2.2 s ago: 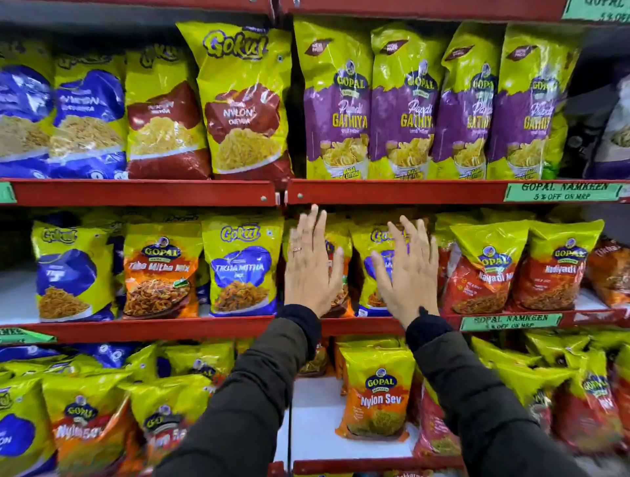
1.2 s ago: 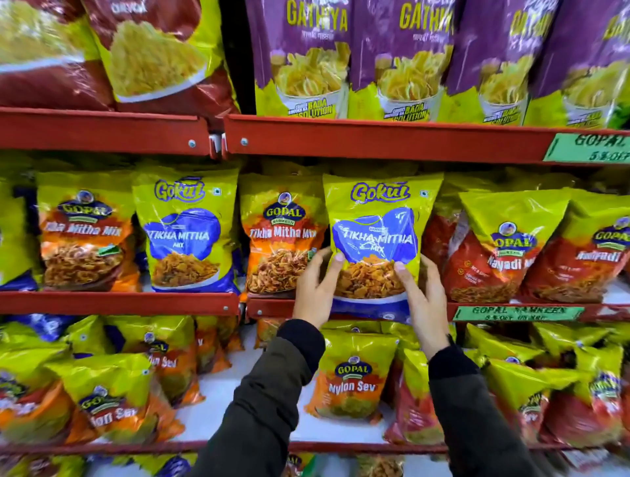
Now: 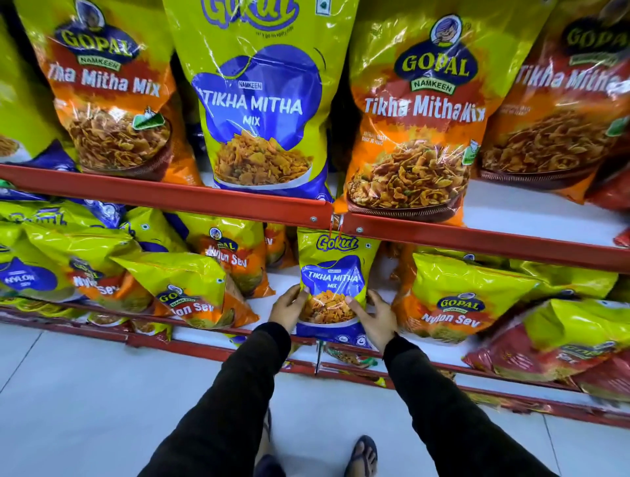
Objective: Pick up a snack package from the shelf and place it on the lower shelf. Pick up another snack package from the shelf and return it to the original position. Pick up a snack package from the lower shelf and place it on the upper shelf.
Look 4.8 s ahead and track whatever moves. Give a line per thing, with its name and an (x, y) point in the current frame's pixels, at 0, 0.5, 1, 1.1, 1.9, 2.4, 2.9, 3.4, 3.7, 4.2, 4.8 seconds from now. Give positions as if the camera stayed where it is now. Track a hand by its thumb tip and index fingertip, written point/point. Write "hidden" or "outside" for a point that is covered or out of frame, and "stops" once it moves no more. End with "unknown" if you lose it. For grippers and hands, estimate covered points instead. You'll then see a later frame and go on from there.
yellow-orange Gopal Tikha Mitha Mix packet: (110, 87) (110, 87) (110, 87) (110, 87) (81, 75) (189, 130) (378, 242) (556, 195) (625, 123) (562, 140) (562, 140)
left hand: (308, 289)/(313, 289) (288, 279)/(289, 261) (152, 103)/(134, 53) (103, 71)/(80, 18) outside (0, 66)/(13, 96) (264, 200)/(246, 232) (500, 122)/(489, 143) (605, 38)/(593, 64) (574, 108)/(548, 82) (333, 275)/(338, 264)
right hand: (345, 299)/(355, 293) (343, 285)/(342, 259) (224, 100)/(230, 49) (177, 74)/(186, 26) (118, 41)/(125, 67) (268, 72)/(246, 83) (520, 205)/(506, 210) outside outside outside (382, 290)/(378, 280)

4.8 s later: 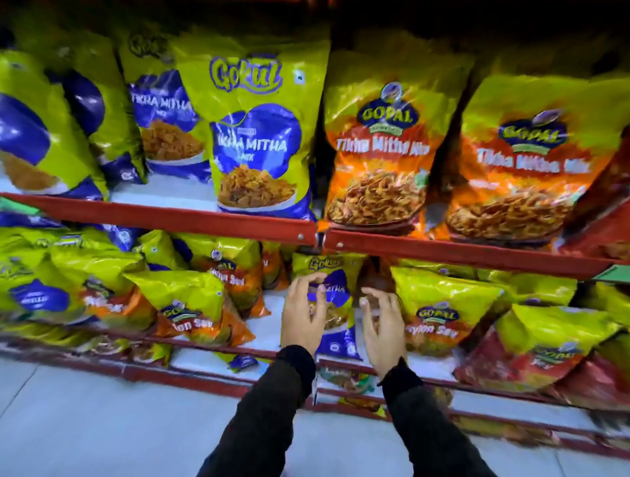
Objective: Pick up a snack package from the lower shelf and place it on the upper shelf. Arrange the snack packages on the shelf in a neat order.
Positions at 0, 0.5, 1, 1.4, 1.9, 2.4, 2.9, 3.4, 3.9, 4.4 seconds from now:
yellow-blue Gokul Tikha Mitha Mix packet: (331, 303) (327, 302) (299, 334) (189, 259) (102, 110) (149, 134) (143, 130) (141, 131) stops
left hand: (320, 285)/(324, 277) (306, 292)/(303, 301) (269, 343)/(272, 342) (137, 282)/(142, 280) (65, 135)/(48, 122) (86, 119)/(99, 112) (76, 85)/(70, 96) (56, 88)/(44, 68) (118, 102)/(107, 63) (185, 72)/(191, 104)
right hand: (365, 300)/(362, 291) (346, 300)/(350, 304) (326, 344)/(329, 339) (223, 276)/(242, 258) (129, 127)/(152, 112) (167, 118)/(193, 110) (183, 83)/(182, 95) (163, 73)/(172, 54) (152, 93)/(168, 46) (321, 85)/(312, 84)

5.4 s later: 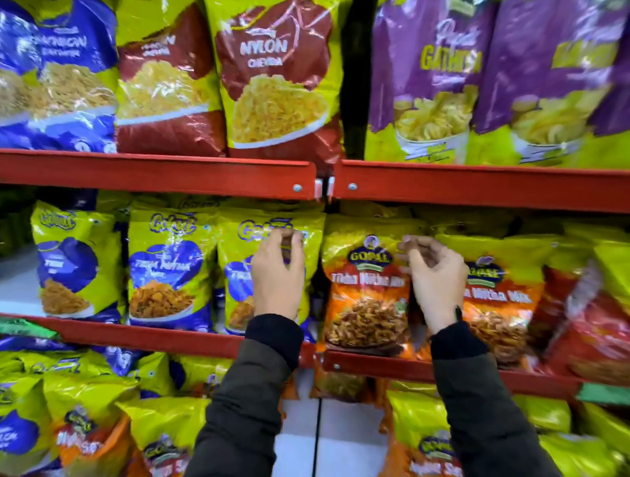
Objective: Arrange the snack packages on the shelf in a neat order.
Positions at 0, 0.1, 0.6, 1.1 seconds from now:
yellow-orange Gopal Tikha Mitha Mix packet: (489, 298) (489, 298) (469, 297) (464, 305)
left hand: (295, 234)/(297, 238) (341, 240)/(341, 244) (440, 251)/(432, 270) (428, 253)/(430, 277)
right hand: (410, 239)/(402, 241) (449, 249)/(440, 248) (537, 273)/(529, 275) (526, 273)/(521, 290)

